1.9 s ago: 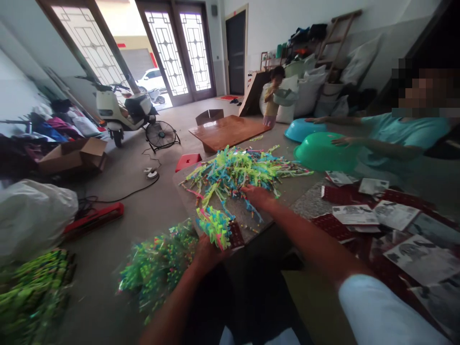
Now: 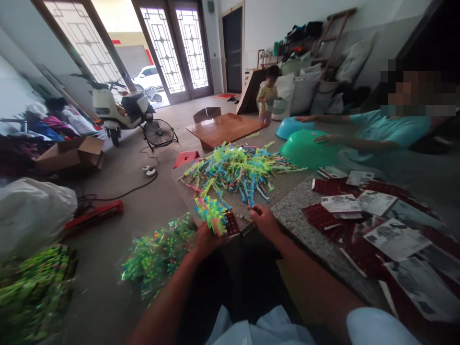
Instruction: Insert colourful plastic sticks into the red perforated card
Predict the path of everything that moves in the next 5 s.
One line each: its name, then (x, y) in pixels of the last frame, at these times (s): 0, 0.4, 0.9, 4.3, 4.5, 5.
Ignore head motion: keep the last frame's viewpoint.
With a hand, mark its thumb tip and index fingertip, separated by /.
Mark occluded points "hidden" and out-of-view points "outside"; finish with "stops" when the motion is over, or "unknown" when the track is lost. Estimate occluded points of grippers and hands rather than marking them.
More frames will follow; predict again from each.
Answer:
blue plastic stick: (252, 195) (242, 207) (228, 213) hidden hidden hidden
right hand: (250, 211)/(247, 210) (232, 225)/(231, 226) (231, 228)/(230, 227) (235, 227)/(233, 228) (249, 194)/(250, 194) (250, 196)/(252, 200)

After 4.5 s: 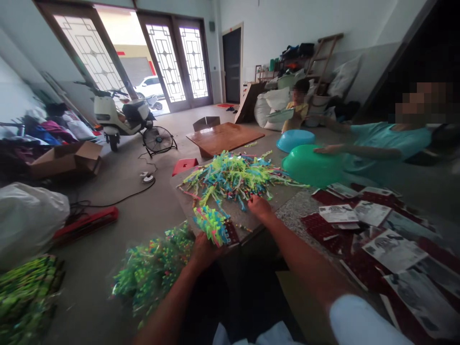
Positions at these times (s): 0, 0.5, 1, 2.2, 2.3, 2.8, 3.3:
green plastic stick: hidden (245, 197) (242, 199) (224, 218) (226, 212) hidden hidden
right hand: (249, 203)/(249, 204) (249, 205)/(252, 210) (238, 212)/(240, 215) (227, 225)/(229, 225) (226, 225)/(230, 225) (233, 221)/(233, 222) (250, 224)/(253, 224)

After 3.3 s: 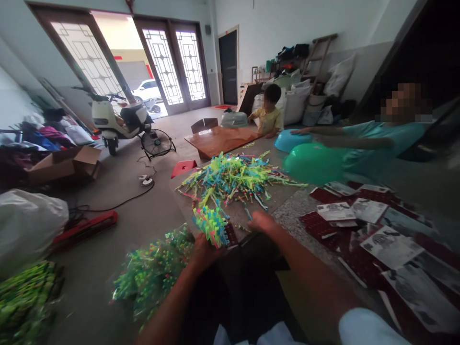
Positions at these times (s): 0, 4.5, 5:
yellow-green plastic stick: hidden (236, 205) (235, 224)
right hand: (249, 224)/(252, 225) (236, 227)/(236, 230) (234, 235)/(231, 234)

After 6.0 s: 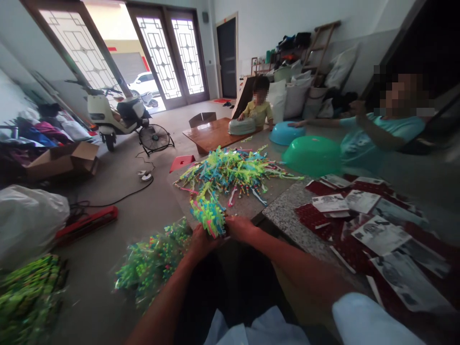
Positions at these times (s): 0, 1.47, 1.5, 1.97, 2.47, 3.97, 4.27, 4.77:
pink plastic stick: (232, 196) (224, 192) (225, 191) (235, 189) (234, 188) (225, 202) (222, 206) (221, 206)
right hand: (229, 230)/(226, 227) (234, 190)/(233, 189) (234, 190)/(233, 189) (239, 192)/(238, 192) (239, 198)/(238, 198) (225, 217)/(228, 218) (226, 220)/(227, 220) (255, 191)/(257, 190)

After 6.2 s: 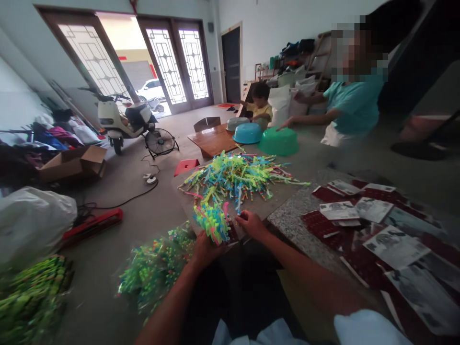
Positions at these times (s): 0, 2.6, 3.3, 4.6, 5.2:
blue plastic stick: hidden (251, 197) (239, 217) (228, 221) hidden
right hand: (236, 217)/(238, 221) (250, 210)/(250, 216) (235, 229)/(237, 231) (237, 232)/(235, 228) (260, 199)/(259, 199)

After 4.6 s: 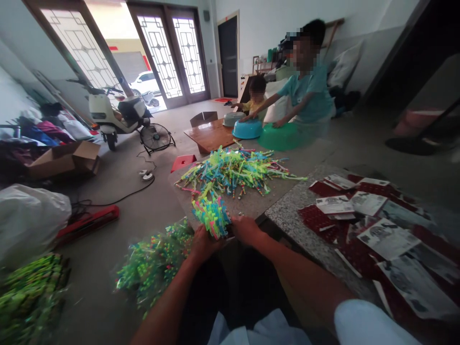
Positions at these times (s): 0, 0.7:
right hand: (235, 226)/(232, 223) (257, 194)/(256, 194)

